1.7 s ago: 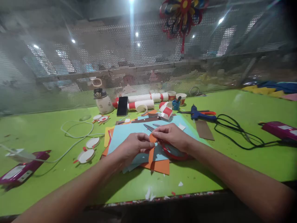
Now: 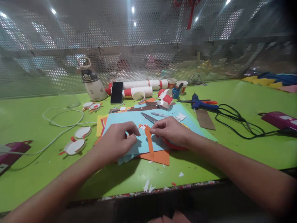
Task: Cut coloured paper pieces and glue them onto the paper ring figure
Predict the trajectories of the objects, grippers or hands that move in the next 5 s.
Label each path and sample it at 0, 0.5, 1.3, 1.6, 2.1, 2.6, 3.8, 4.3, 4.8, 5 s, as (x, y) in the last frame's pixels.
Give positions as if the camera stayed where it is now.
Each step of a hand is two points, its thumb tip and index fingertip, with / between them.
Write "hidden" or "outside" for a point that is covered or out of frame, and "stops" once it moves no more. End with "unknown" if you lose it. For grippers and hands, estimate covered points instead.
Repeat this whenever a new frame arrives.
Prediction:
orange paper cutout: (149, 141) (152, 150) (152, 150) (152, 150) (151, 149) (152, 147) (154, 126) (154, 128) (153, 138) (154, 143)
left hand: (135, 137)/(140, 138) (153, 184)/(155, 154) (151, 181)/(155, 158) (151, 180)/(154, 162) (152, 180)/(154, 161) (141, 146)/(145, 144) (158, 131)/(156, 128) (155, 130)/(159, 135) (158, 132)/(165, 143) (158, 132)/(166, 140)
right hand: (150, 132)/(152, 137) (153, 139)/(153, 145) (160, 121)/(162, 124) (163, 120)/(165, 123) (149, 137)/(152, 140) (153, 134)/(154, 136) (157, 121)/(160, 124) (153, 123)/(155, 128) (152, 124)/(155, 129) (152, 128)/(156, 131)

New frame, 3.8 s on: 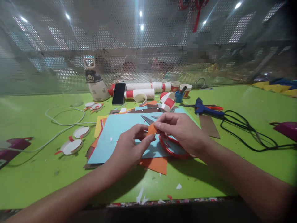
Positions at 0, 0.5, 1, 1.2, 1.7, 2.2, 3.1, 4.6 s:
orange paper cutout: (151, 131) (151, 133) (148, 144) (149, 149) (148, 147) (151, 144) (149, 130) (130, 116)
left hand: (155, 136)/(154, 133) (152, 135)/(156, 141) (155, 137)/(162, 150) (155, 138)/(163, 147) (155, 139)/(153, 152) (156, 141)/(153, 151) (142, 125)/(144, 135) (135, 119)/(135, 126)
right hand: (154, 126)/(158, 130) (150, 128)/(152, 133) (149, 129)/(152, 134) (149, 133)/(153, 136) (150, 128)/(157, 133) (153, 124)/(161, 132) (157, 129)/(153, 135) (174, 140)/(163, 130)

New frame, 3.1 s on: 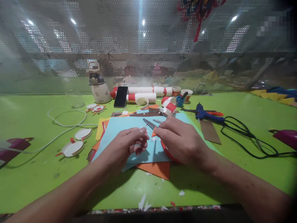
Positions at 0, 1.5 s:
orange paper cutout: (154, 134) (136, 120)
scissors with red and yellow handles: (157, 129) (164, 135)
left hand: (146, 129)/(148, 139) (140, 122)/(139, 129)
right hand: (161, 133)/(156, 139) (176, 144)/(165, 134)

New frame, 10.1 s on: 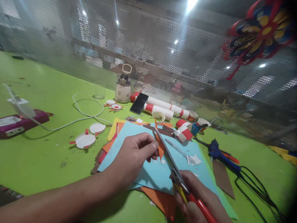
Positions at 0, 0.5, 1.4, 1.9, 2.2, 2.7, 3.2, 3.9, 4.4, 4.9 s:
orange paper cutout: (159, 144) (159, 144) (159, 144) (160, 144) (160, 143) (166, 152) (173, 167) (178, 169) (190, 183) (184, 178)
scissors with red and yellow handles: hidden hidden (178, 176) (185, 168) (178, 163) (179, 174) stops
left hand: (161, 143)/(159, 153) (161, 144)/(159, 154) (160, 145)/(160, 151) (161, 145)/(160, 154) (162, 143)/(160, 153) (169, 154)/(165, 164) (176, 173)/(169, 180) (173, 169)/(178, 188) (175, 175)/(176, 178) (174, 167)/(171, 157)

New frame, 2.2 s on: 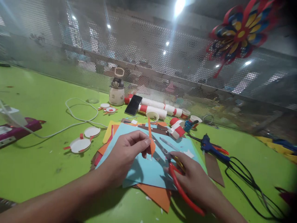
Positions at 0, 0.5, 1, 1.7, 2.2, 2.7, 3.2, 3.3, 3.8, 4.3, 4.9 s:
orange paper cutout: (151, 140) (157, 148) (164, 161) (169, 162) (179, 174) (174, 171) (158, 169) (159, 166) (164, 165) (164, 169) (156, 179)
scissors with red and yellow handles: (170, 158) (169, 167) stops
left hand: (152, 140)/(151, 149) (159, 150)/(156, 160) (166, 166)/(160, 173) (164, 163)/(168, 179) (166, 168)/(167, 171) (164, 162)/(163, 153) (163, 170)/(165, 160) (164, 166)/(163, 155) (160, 156)/(158, 165) (152, 166)/(162, 163) (153, 177)/(159, 177)
right hand: (169, 167)/(167, 158) (172, 163)/(165, 157) (166, 158)/(163, 160) (173, 166)/(172, 162) (173, 179)/(172, 172) (174, 173)/(169, 169) (162, 176)/(169, 188) (161, 175)/(168, 187) (161, 163)/(166, 176) (160, 167)/(164, 180) (182, 157)/(179, 172)

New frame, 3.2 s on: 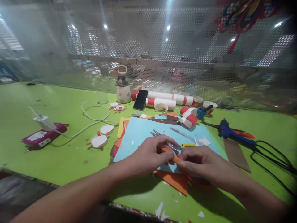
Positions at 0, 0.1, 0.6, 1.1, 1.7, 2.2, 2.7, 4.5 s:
orange paper cutout: (173, 156) (173, 154) (177, 152) (179, 156) (171, 166) (169, 167) (169, 176) (169, 167)
blue and black marker: (207, 109) (207, 109) (207, 109) (207, 109) (207, 109) (207, 109) (207, 109) (233, 94)
left hand: (177, 156)/(179, 148) (178, 152)/(176, 143) (173, 143)/(172, 152) (166, 153)/(176, 151) (168, 164)/(174, 163) (167, 174)/(165, 176) (170, 182)/(172, 177) unknown
right hand: (177, 162)/(186, 173) (175, 161)/(184, 172) (174, 150)/(181, 163) (173, 154)/(179, 166) (196, 142)/(195, 157) (182, 149)/(181, 156) (179, 168)/(171, 168) (241, 87)/(239, 88)

